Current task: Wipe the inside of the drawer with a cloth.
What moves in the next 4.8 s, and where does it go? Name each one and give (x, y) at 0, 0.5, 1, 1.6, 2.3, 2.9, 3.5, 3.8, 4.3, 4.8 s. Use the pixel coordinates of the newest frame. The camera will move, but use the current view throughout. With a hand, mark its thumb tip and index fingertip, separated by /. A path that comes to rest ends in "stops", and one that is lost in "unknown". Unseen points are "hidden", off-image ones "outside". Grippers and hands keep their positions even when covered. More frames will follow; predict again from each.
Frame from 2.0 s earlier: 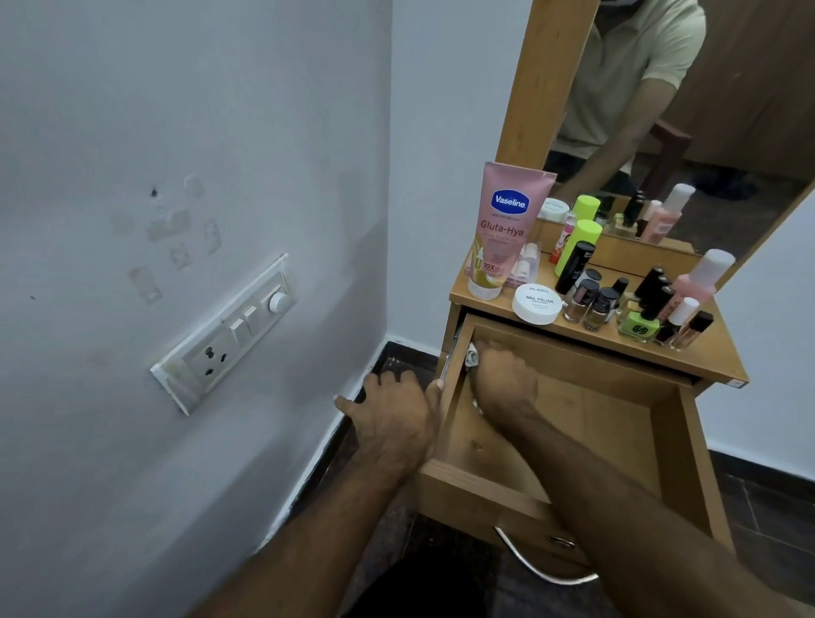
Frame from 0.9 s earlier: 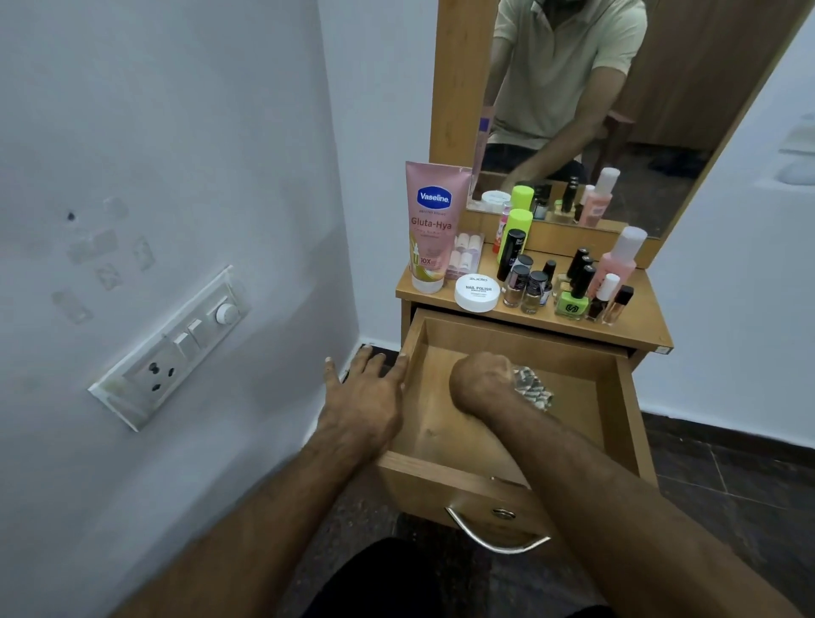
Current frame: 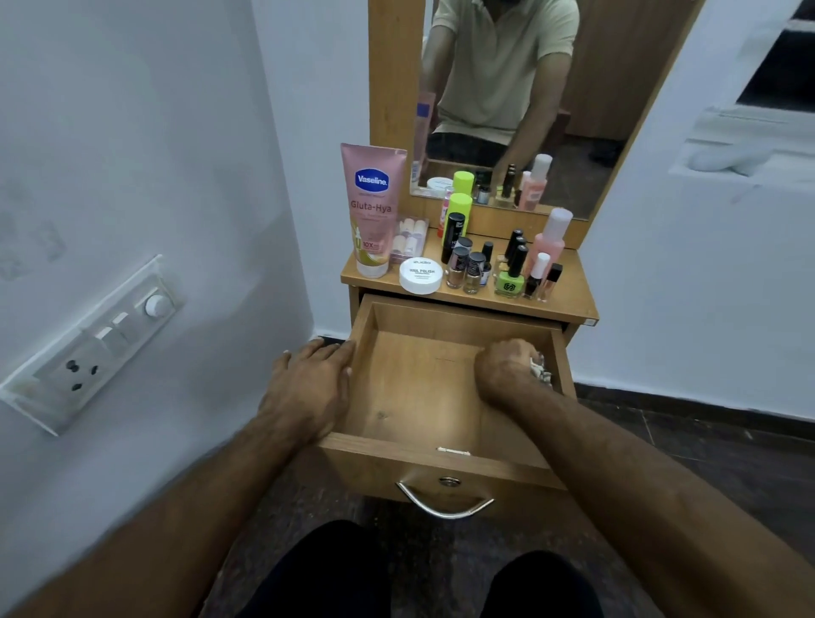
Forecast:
striped cloth: (541, 370) (519, 427) (546, 385) (505, 391) (504, 444) (531, 448) (365, 406) (412, 418) (359, 401) (358, 396)
left hand: (348, 363)/(349, 334) (342, 363)/(339, 335) (343, 364)/(341, 339) (343, 363)/(341, 339) (340, 365)/(338, 344) (343, 365)/(337, 346) (336, 364)/(332, 358) (326, 365)/(324, 369) (312, 356)/(304, 359) (279, 363)/(269, 359)
right hand: (499, 379)/(504, 366) (506, 395)/(513, 389) (505, 384)/(508, 374) (499, 364)/(507, 368) (504, 433)/(505, 431) (527, 460)/(522, 444) (372, 433)/(361, 417) (414, 441)/(405, 428) (348, 429)/(350, 408) (354, 427)/(348, 411)

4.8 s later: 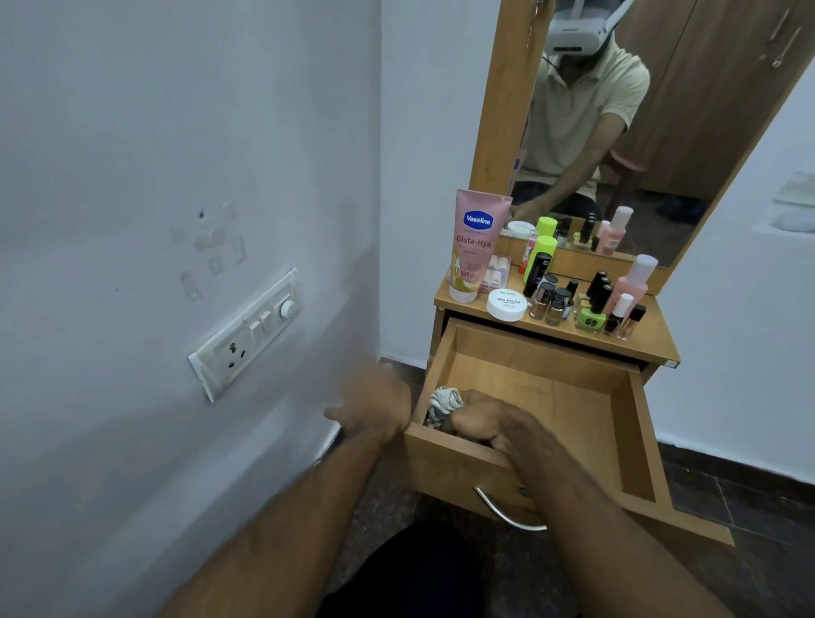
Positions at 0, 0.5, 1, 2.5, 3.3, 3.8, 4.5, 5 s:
striped cloth: (444, 408) (437, 298) (430, 407) (438, 350) (450, 328) (508, 340) (586, 355) (597, 382)
left hand: (386, 367)/(374, 364) (379, 370)/(371, 369) (381, 373)/(375, 376) (404, 374)/(390, 366) (430, 373)/(428, 346) (438, 382)/(436, 358) (451, 383)/(435, 380) (456, 384)/(436, 376)
right hand: (441, 434)/(433, 420) (434, 300)/(437, 280) (445, 418)/(433, 408) (442, 374)/(432, 335) (457, 350)/(462, 315) (520, 365)/(534, 351) (597, 382)/(602, 379) (603, 383)/(616, 387)

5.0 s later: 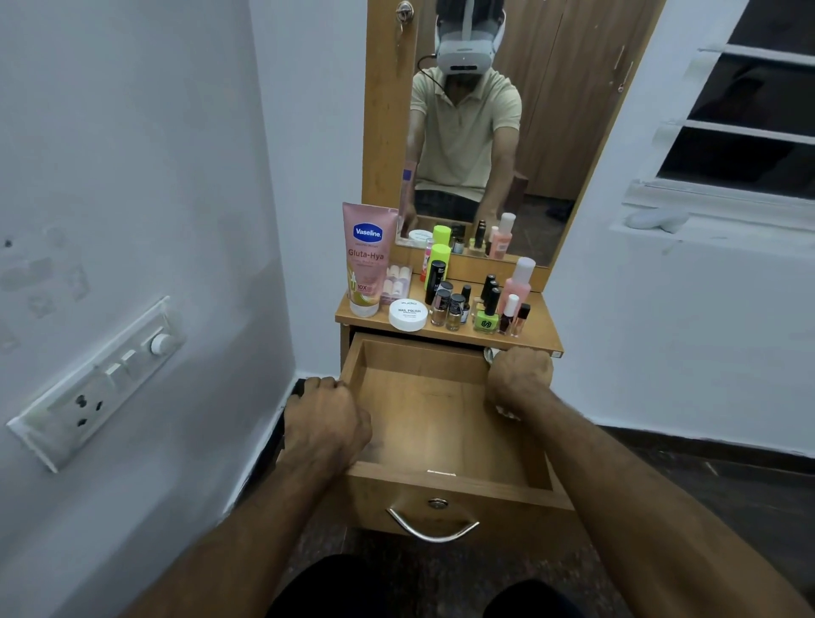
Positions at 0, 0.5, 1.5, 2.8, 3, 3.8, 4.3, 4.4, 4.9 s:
striped cloth: (497, 380) (503, 387) (513, 418) (526, 425) (542, 459) (500, 466) (495, 464) (464, 453) (451, 446)
left hand: (360, 402)/(341, 396) (361, 406)/(341, 396) (368, 407)/(346, 396) (362, 414)/(349, 385) (358, 417)/(347, 389) (357, 419)/(346, 391) (356, 419)/(346, 387) (357, 417)/(347, 388) (350, 391)/(348, 379)
right hand: (501, 379)/(513, 382) (507, 387)/(518, 384) (517, 399)/(528, 404) (540, 418)/(542, 416) (549, 443)/(552, 437) (518, 473)/(515, 472) (498, 475)/(496, 466) (473, 471)/(472, 463) (460, 471)/(464, 463)

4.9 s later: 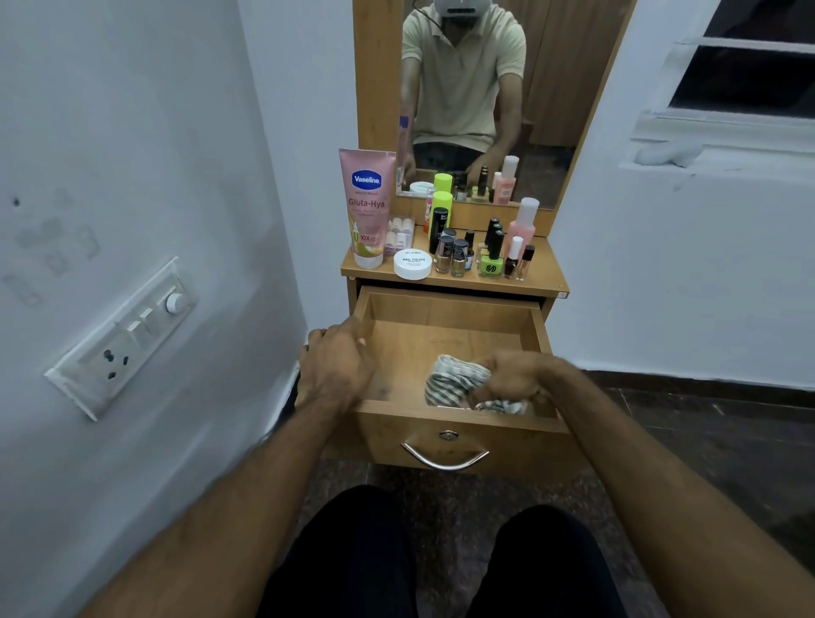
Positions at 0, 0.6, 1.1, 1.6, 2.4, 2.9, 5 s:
striped cloth: (461, 385) (389, 406) (357, 408) (369, 400) (508, 373) (534, 385) (497, 295)
wooden drawer: (451, 372) (451, 372) (451, 372) (451, 372) (450, 357) (450, 355) (450, 368)
left hand: (361, 337)/(359, 327) (313, 335)/(308, 332) (300, 341)/(284, 337) (294, 330)/(277, 324) (407, 338)/(390, 316) (407, 337)/(386, 301) (396, 389)/(371, 321)
right hand: (470, 406)/(474, 400) (404, 423)/(376, 384) (380, 423)/(344, 382) (386, 434)/(353, 385) (524, 415)/(501, 360) (542, 426)/(542, 388) (499, 321)/(501, 291)

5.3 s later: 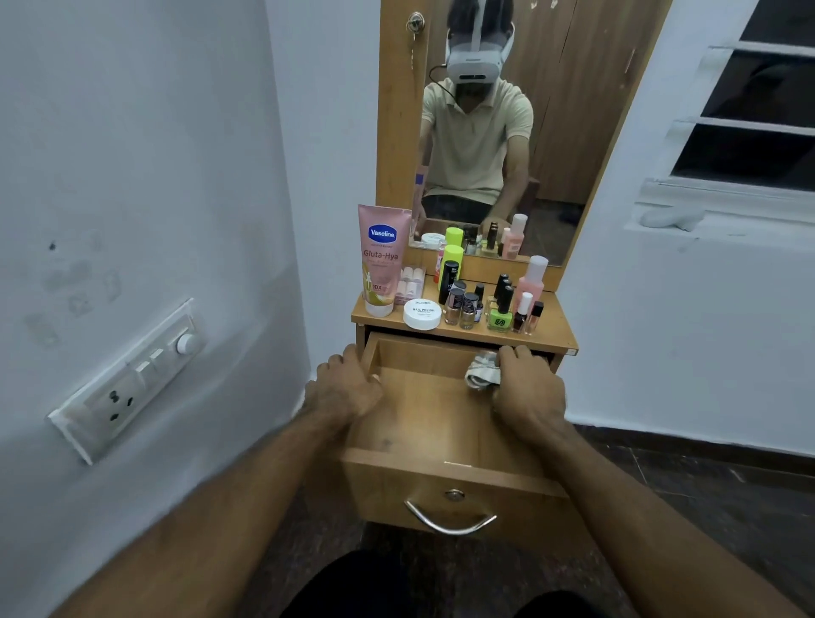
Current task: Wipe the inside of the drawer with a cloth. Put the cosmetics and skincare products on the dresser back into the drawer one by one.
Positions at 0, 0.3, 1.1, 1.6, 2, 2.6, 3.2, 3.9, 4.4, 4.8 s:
striped cloth: (484, 371) (487, 390) (517, 471) (404, 446) (385, 439) (335, 324) (405, 341) (491, 341) (510, 315) (585, 277)
left hand: (377, 376)/(351, 345) (369, 370)/(359, 366) (352, 360)/(344, 348) (329, 365)/(317, 347) (303, 356)/(284, 335) (286, 345)/(274, 330) (372, 309)/(383, 311) (491, 289)/(491, 297) (505, 282)/(503, 272) (544, 249)/(557, 241)
right hand: (493, 383)/(499, 357) (498, 397)/(503, 396) (511, 459)/(512, 450) (406, 465)/(407, 465) (373, 456)/(368, 457) (342, 314)/(338, 301) (417, 320)/(412, 328) (501, 311)/(508, 299) (556, 310)/(549, 286) (611, 288)/(594, 285)

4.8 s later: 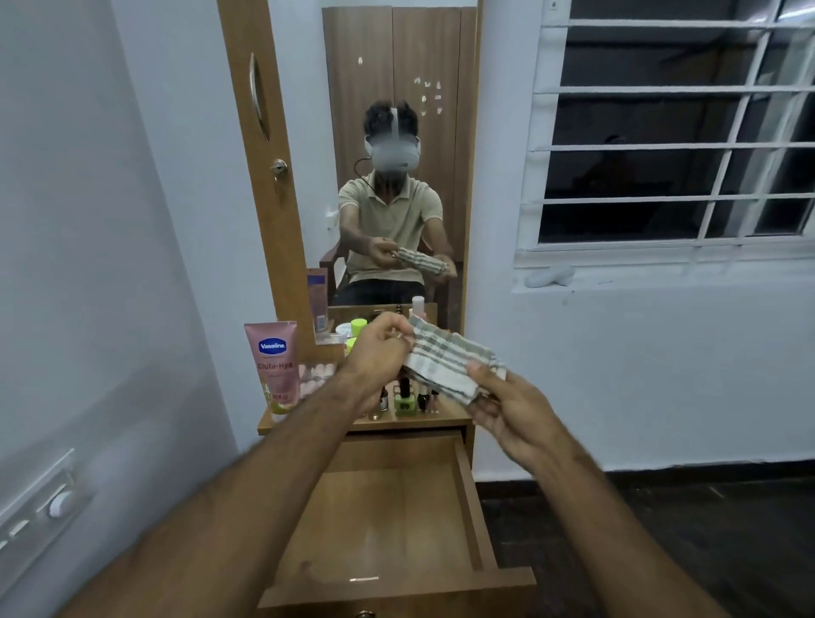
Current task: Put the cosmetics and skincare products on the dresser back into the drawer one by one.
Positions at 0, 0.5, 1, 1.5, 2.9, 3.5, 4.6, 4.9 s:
striped cloth: (448, 361) (462, 309) (448, 337) (450, 346) (437, 368) stops
pink bottle with white cap: (427, 362) (427, 362) (427, 362) (452, 415) (383, 545) (382, 543) (390, 459) (389, 462)
slim peach tube with black cap: (434, 401) (434, 401) (434, 401) (431, 428) (448, 506) hidden hidden hidden
left hand: (410, 342)/(417, 334) (432, 302)/(439, 303) (432, 316)/(431, 330) (465, 355)/(447, 357) (435, 315)/(427, 331) (393, 549)/(365, 540) (392, 472)/(392, 460) (389, 480)/(388, 461)
right hand: (469, 368)/(464, 364) (488, 306)/(493, 301) (467, 346)/(472, 339) (463, 362)/(476, 353) (460, 371)/(451, 369) (419, 510)/(423, 513) (392, 471)/(389, 466) (392, 484)/(392, 468)

